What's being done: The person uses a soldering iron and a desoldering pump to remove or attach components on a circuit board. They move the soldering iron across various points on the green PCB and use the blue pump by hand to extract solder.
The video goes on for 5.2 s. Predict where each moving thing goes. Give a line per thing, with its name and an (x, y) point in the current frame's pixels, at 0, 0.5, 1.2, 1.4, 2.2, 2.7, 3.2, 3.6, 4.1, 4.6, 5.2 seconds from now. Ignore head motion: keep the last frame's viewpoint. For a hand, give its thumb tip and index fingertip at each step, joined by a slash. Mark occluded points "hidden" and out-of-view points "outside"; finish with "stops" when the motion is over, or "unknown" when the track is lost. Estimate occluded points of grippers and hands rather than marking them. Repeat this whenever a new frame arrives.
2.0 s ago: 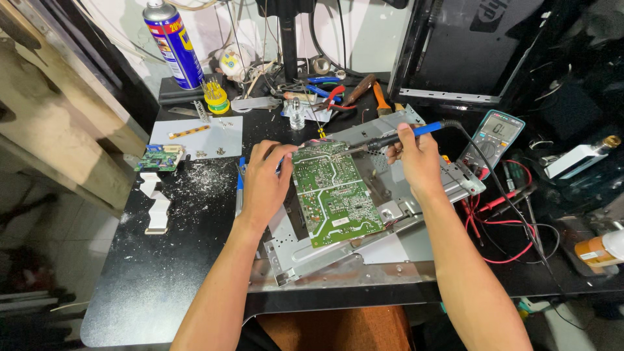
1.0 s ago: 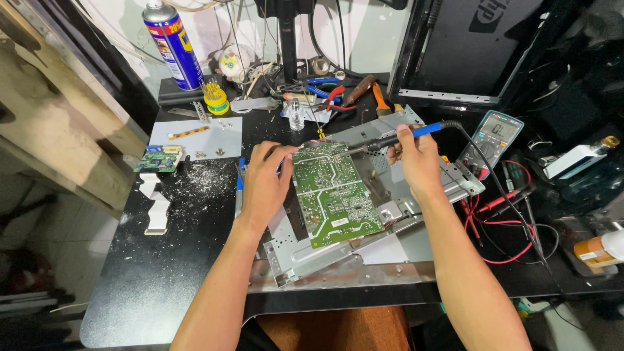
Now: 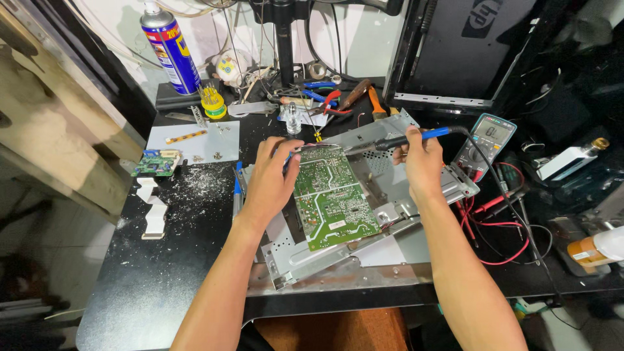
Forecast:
blue and silver desoldering pump: (237, 193) (237, 193) (237, 193) (237, 193) (237, 193) (237, 193) (242, 205) (233, 201) (198, 127) (289, 125) (290, 110)
blue and yellow solder wire spool: (288, 163) (292, 164) (292, 165) (291, 165) (285, 164) (258, 173) (252, 175) stops

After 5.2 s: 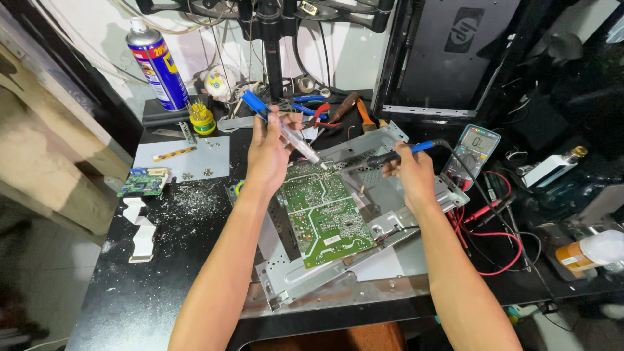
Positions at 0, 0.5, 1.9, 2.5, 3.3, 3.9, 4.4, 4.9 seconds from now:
blue-handled soldering iron: (388, 156) (386, 157) (385, 158) (385, 157) (385, 158) (399, 151) stops
blue and silver desoldering pump: (283, 128) (294, 132) (288, 133) (298, 134) (303, 135) (322, 137) (262, 114) (185, 158)
left hand: (273, 116)/(279, 110) (289, 123)/(290, 118) (282, 124)/(283, 118) (296, 126)/(295, 122) (303, 129)/(302, 121) (327, 136)/(324, 125) (251, 103)/(268, 94) (138, 136)/(184, 152)
right hand: (400, 144)/(395, 154) (398, 143)/(393, 154) (397, 145)/(393, 156) (397, 145)/(393, 157) (397, 145)/(393, 157) (411, 139)/(405, 150) stops

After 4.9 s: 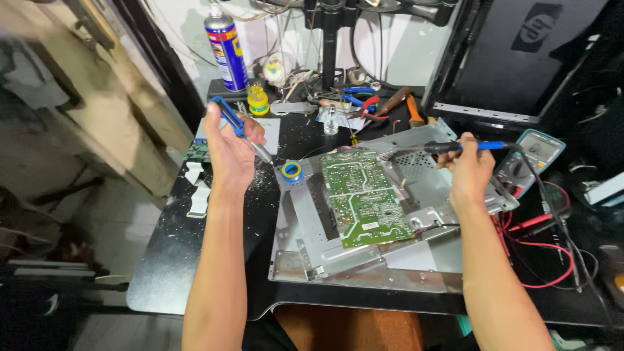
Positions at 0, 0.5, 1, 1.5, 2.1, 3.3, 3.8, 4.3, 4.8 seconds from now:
blue-handled soldering iron: (447, 147) (447, 147) (432, 149) (427, 149) (425, 153) (423, 153) (424, 152) (424, 153) (440, 144)
blue and silver desoldering pump: (242, 131) (222, 143) (224, 137) (264, 128) (313, 119) (333, 122) (336, 123) (338, 123) (348, 126)
left hand: (204, 107)/(240, 126) (218, 132)/(229, 141) (211, 128)/(224, 132) (257, 121)/(262, 114) (304, 109)/(310, 103) (332, 115)/(334, 110) (338, 115)/(340, 110) (344, 117)/(344, 114) (358, 124)/(357, 117)
right hand: (467, 134)/(457, 148) (467, 133)/(458, 144) (453, 135)/(444, 148) (441, 137)/(433, 147) (440, 139)/(432, 148) (438, 138)/(433, 152) (438, 138)/(431, 151) (437, 138)/(431, 151) (461, 130)/(450, 146)

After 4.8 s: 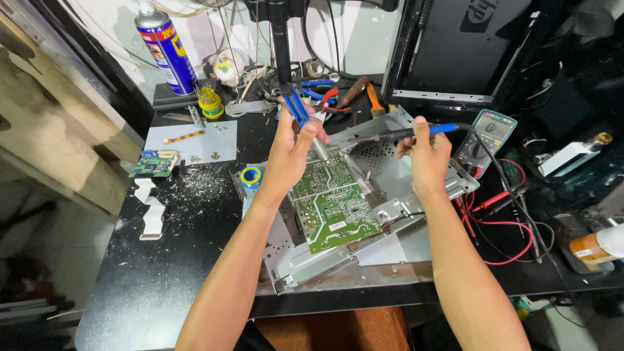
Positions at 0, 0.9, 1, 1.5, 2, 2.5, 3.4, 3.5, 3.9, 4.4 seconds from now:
blue-handled soldering iron: (402, 134) (399, 137) (398, 136) (394, 137) (389, 140) stops
blue and silver desoldering pump: (305, 123) (174, 137) (176, 137) (178, 137) (185, 136) (188, 127) (274, 122) (273, 122) (271, 122) (276, 123)
left hand: (315, 120)/(314, 113) (142, 116)/(168, 126) (160, 120)/(177, 129) (171, 124)/(186, 130) (175, 124)/(190, 130) (181, 116)/(182, 111) (265, 112)/(270, 110) (265, 113)/(270, 111) (263, 113)/(268, 113) (271, 114)/(274, 113)
right hand: (420, 118)/(411, 135) (416, 122)/(410, 133) (415, 122)/(409, 134) (411, 123)/(403, 136) (404, 126)/(396, 136) (401, 127)/(394, 138) (399, 129)/(395, 143) stops

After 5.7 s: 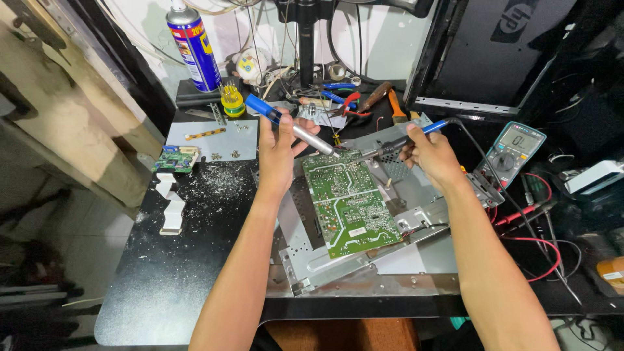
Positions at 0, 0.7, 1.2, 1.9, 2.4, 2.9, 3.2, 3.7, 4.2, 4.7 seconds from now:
blue-handled soldering iron: (401, 141) (398, 141) (398, 140) (398, 140) (399, 140) (399, 140) (398, 140) (424, 131) stops
blue and silver desoldering pump: (291, 125) (299, 126) (303, 126) (308, 127) (307, 126) (308, 127) (317, 129) (282, 114) (193, 136) (198, 133)
left hand: (284, 115)/(287, 112) (295, 117)/(296, 116) (302, 119)/(303, 115) (309, 120)/(308, 117) (309, 121)/(309, 116) (310, 121)/(309, 117) (322, 125)/(320, 116) (289, 111)/(290, 98) (146, 111)/(182, 120) (189, 117)/(207, 128)
right hand: (412, 126)/(406, 142) (409, 127)/(401, 138) (409, 127)/(401, 138) (410, 127)/(401, 139) (410, 127)/(402, 139) (410, 127)/(402, 139) (410, 127)/(402, 141) (443, 115)/(431, 129) stops

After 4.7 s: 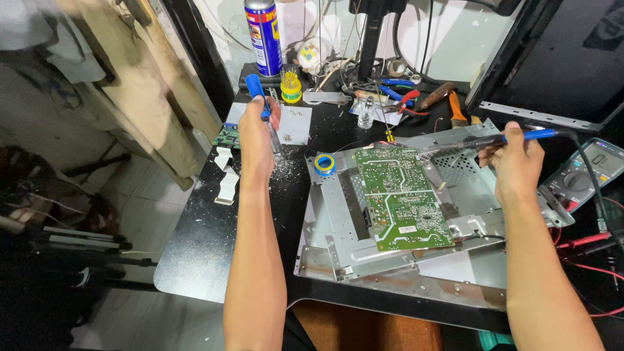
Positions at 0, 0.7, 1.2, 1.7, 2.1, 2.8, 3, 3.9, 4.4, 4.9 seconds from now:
blue-handled soldering iron: (492, 139) (482, 146) (477, 147) (474, 149) (474, 148) (472, 148) (472, 149) (474, 148) (474, 148) (491, 142)
blue and silver desoldering pump: (264, 115) (267, 117) (264, 110) (339, 106) (371, 106) (360, 105) (362, 106) (387, 112) (387, 112) (413, 118)
left hand: (259, 100)/(273, 111) (260, 105)/(268, 107) (255, 101)/(264, 100) (328, 97)/(334, 93) (368, 95)/(371, 96) (356, 93)/(354, 86) (359, 93)/(358, 87) (394, 102)/(391, 102) (393, 103)/(390, 103) (424, 120)/(418, 110)
right hand: (513, 124)/(500, 136) (506, 131)/(492, 142) (496, 132)/(484, 143) (489, 136)/(477, 150) (487, 137)/(476, 152) (484, 137)/(475, 151) (485, 137)/(474, 151) (486, 136)/(477, 151) (486, 135)/(477, 151) (507, 130)/(495, 144)

